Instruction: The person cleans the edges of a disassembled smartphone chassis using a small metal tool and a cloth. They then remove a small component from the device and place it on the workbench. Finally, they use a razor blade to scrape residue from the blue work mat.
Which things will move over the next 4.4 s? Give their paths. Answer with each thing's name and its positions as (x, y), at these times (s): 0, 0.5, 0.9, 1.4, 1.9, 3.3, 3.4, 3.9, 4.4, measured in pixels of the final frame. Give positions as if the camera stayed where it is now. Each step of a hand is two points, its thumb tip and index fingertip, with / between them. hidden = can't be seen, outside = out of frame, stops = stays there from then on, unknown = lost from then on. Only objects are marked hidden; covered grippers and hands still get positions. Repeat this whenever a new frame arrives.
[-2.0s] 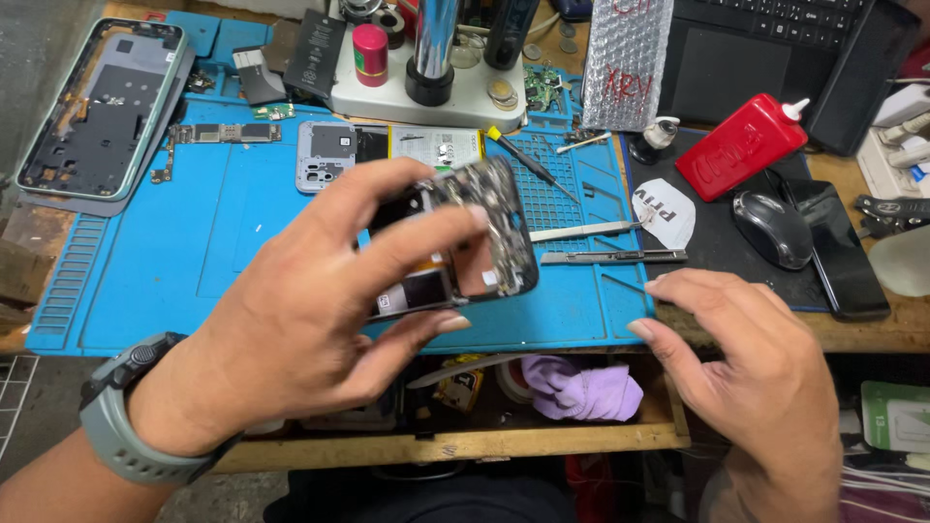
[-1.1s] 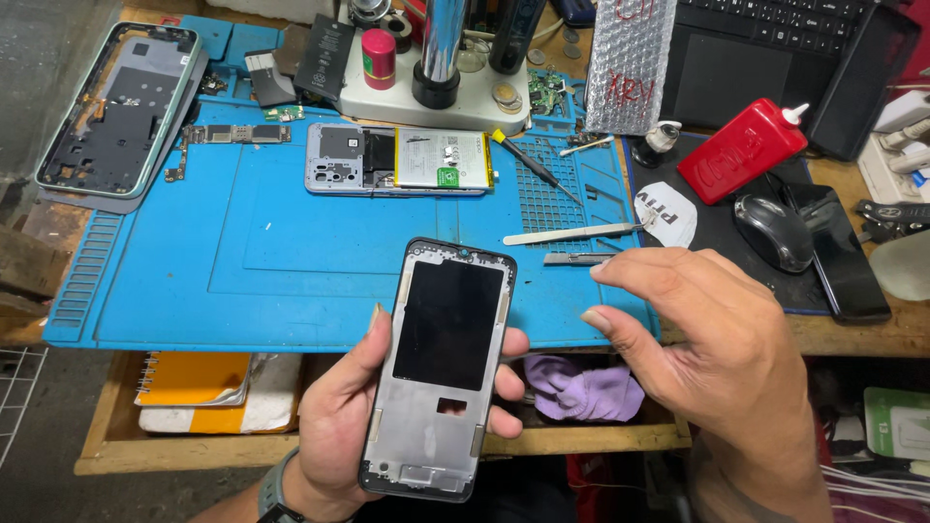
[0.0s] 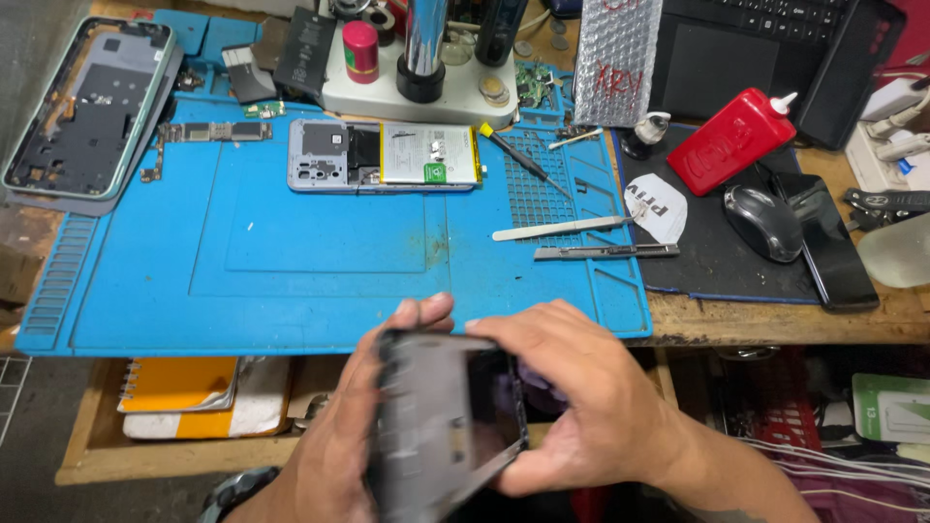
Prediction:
black and silver smartphone chassis: (443, 421) (320, 257) (284, 226) (281, 223) (288, 227) (299, 231) (303, 226) (300, 237) (299, 233)
slim metal utility knife: (606, 251) (550, 255) (541, 235) (526, 204) (523, 212) stops
left hand: (451, 497)/(387, 334) (390, 351)/(339, 177) (366, 310)/(301, 155) (362, 302)/(291, 147) (365, 308)/(302, 155) (380, 308)/(319, 169) (378, 308)/(315, 165) (376, 315)/(334, 201) (374, 312)/(328, 186)
right hand: (487, 457)/(483, 325) (570, 268)/(570, 239) (527, 264)/(484, 235) (394, 243)/(398, 231) (390, 253)/(393, 242) (399, 273)/(394, 255) (398, 263)/(398, 250) stops

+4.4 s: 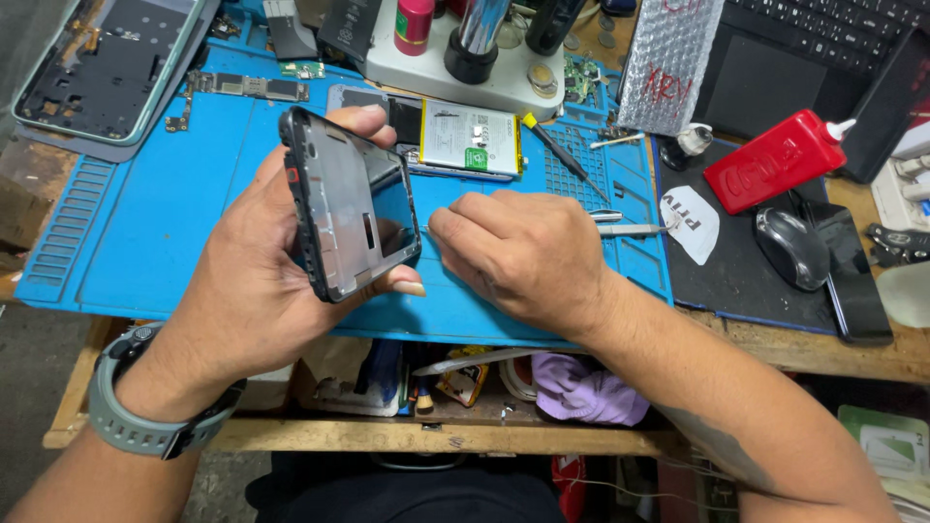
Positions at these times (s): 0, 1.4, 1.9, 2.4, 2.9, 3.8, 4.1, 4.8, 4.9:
black and silver smartphone chassis: (352, 205) (342, 213) (350, 215) (322, 178) (335, 202) (353, 233) (349, 253) (384, 298) (399, 312)
slim metal utility knife: (604, 216) (599, 215) (600, 218) (596, 213) (594, 212) (497, 240) (598, 214) (496, 223) (488, 240)
left hand: (420, 299)/(389, 157) (415, 301)/(382, 167) (417, 293)/(384, 168) (402, 273)/(351, 113) (409, 283)/(376, 141) (418, 297)/(389, 211) (415, 296)/(392, 183) (429, 306)/(404, 211) (436, 337)/(415, 258)
right hand: (435, 242)/(442, 228) (435, 235)/(441, 225) (442, 255)/(440, 240) (436, 231)/(440, 218) (436, 243)/(437, 228) (443, 241)/(445, 230) (441, 228)/(447, 217) (446, 222)/(447, 213) (441, 230)/(447, 218)

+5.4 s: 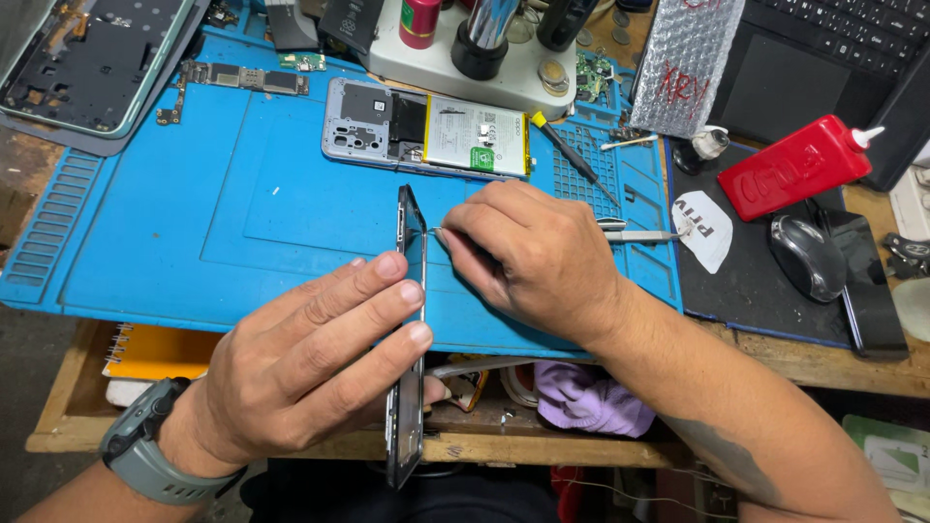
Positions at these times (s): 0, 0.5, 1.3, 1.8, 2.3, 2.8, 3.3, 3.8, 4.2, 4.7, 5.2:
black and silver smartphone chassis: (408, 337) (408, 339) (415, 298) (424, 279) (434, 274) (433, 271) (429, 271) stops
slim metal utility knife: (610, 224) (611, 230) (613, 192) (616, 193) (617, 189) (615, 192) (612, 207) (613, 210) (615, 214) (617, 237) (619, 271)
left hand: (435, 383)/(422, 329) (436, 479)/(420, 327) (449, 431)/(417, 275) (430, 437)/(427, 192) (441, 434)/(440, 166) (441, 430)/(441, 170) (438, 427)/(432, 177) stops
right hand: (444, 237)/(454, 229) (443, 245)/(450, 233) (477, 212)/(461, 192) (456, 204)/(468, 197) (456, 198)/(468, 191) (457, 214)/(464, 204) (459, 241)/(457, 227) (457, 230)/(462, 218) (457, 239)/(458, 227) (457, 270)/(460, 256) (462, 316)/(459, 300)

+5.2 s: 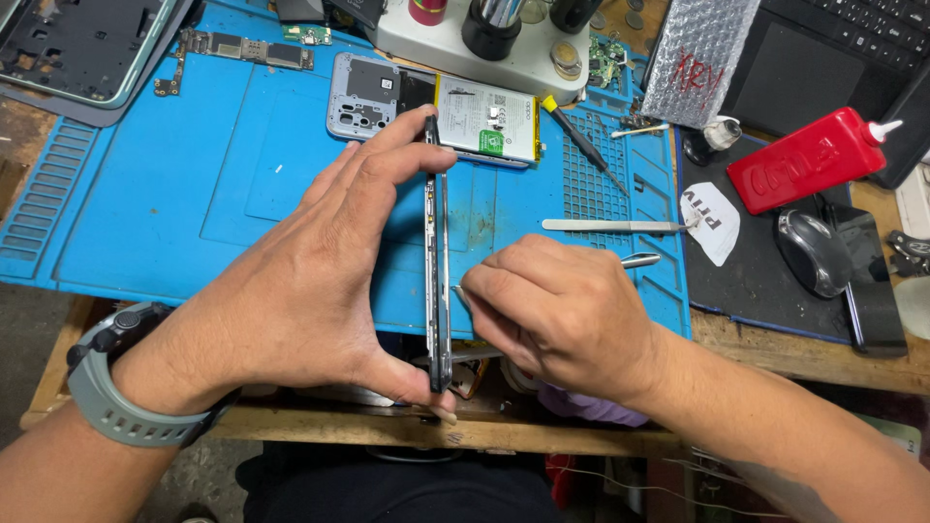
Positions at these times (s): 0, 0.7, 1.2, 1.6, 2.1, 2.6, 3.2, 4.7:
black and silver smartphone chassis: (437, 254) (437, 257) (378, 190) (365, 168) (382, 137) (382, 135) (385, 142) (383, 147)
slim metal utility knife: (638, 260) (650, 331) (677, 265) (621, 227) (608, 219) (615, 228) (610, 227) (614, 244)
left hand: (442, 416)/(447, 153) (442, 411)/(440, 157) (436, 336)/(424, 157) (422, 256)/outside (408, 197)/outside (413, 196)/outside (419, 198)/outside (403, 199)/outside
right hand: (472, 302)/(471, 285) (482, 387)/(480, 358) (502, 290)/(505, 269) (443, 263)/(454, 246) (441, 257)/(443, 245) (437, 243)/(445, 232) (432, 238)/(438, 223) (438, 269)/(442, 253)

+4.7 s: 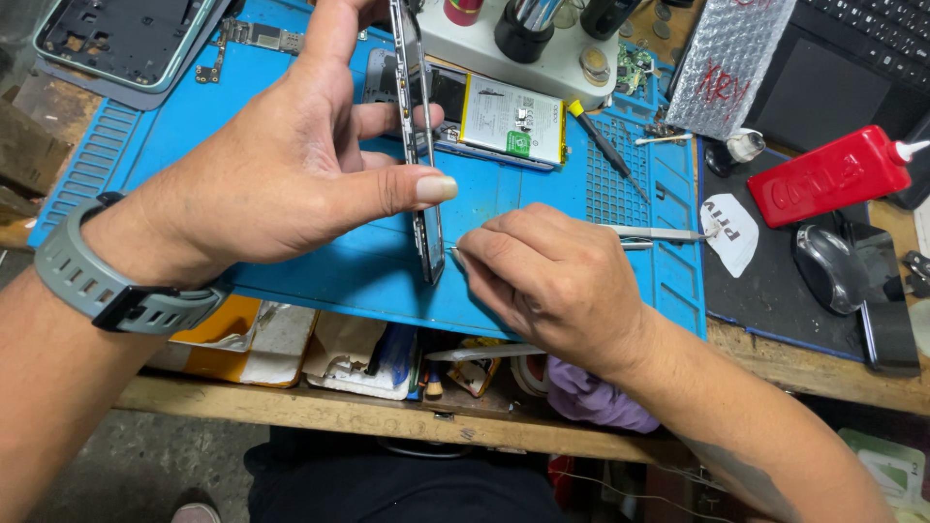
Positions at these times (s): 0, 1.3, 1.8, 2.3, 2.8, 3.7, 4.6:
black and silver smartphone chassis: (418, 138) (425, 145) (429, 164) (418, 165) (414, 166) (406, 170) (405, 174)
slim metal utility knife: (635, 244) (630, 240) (656, 230) (636, 218) (636, 222) (639, 246) (631, 265)
left hand: (436, 189)/outside (440, 232)/outside (452, 298)/(433, 102) (437, 300)/(416, 156) (438, 302)/(420, 154) (437, 294)/(394, 172) (442, 300)/(397, 187)
right hand: (460, 261)/(466, 246) (466, 275)/(464, 260) (482, 230)/(492, 220) (466, 218)/(475, 207) (465, 222)/(472, 210) (467, 253)/(476, 235) (462, 283)/(463, 265)

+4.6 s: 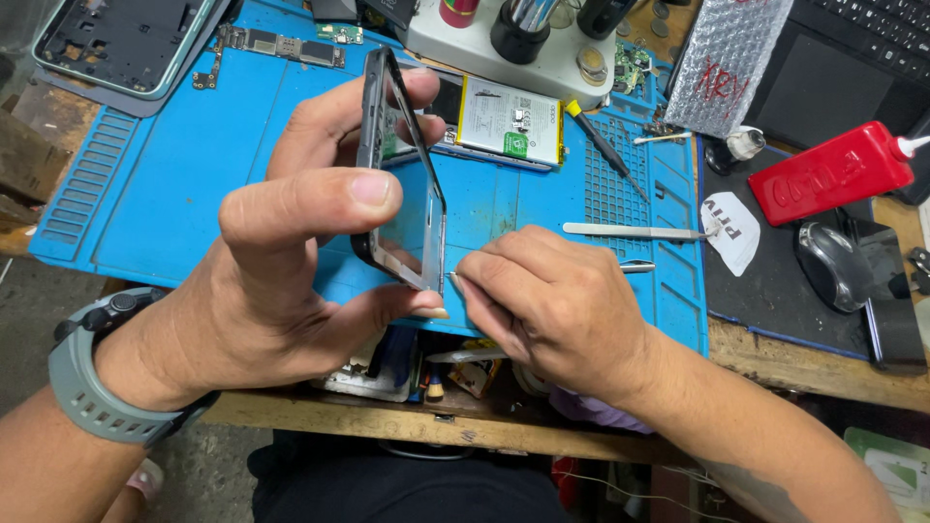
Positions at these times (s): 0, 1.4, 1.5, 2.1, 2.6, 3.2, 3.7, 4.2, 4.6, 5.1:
black and silver smartphone chassis: (404, 182) (407, 279) (407, 280) (418, 294) (426, 303) (432, 300) (432, 295) stops
slim metal utility knife: (635, 267) (632, 201) (630, 201) (627, 215) (635, 221) (637, 212) (635, 209) (636, 212) stops
left hand: (444, 306)/(396, 198) (432, 349)/(398, 403) (428, 350)/(397, 405) (412, 429)/(433, 340) (418, 346)/(423, 460) (434, 376)/(429, 403) (431, 373)/(439, 408) stops
right hand: (463, 287)/(464, 269) (461, 229)/(471, 215) (461, 232)/(470, 218) (461, 229)/(469, 220) (468, 225)/(475, 216) (468, 220)/(475, 213) (464, 229)/(472, 218) (463, 224)/(471, 214) (461, 234)/(470, 223) (463, 243)/(469, 232)

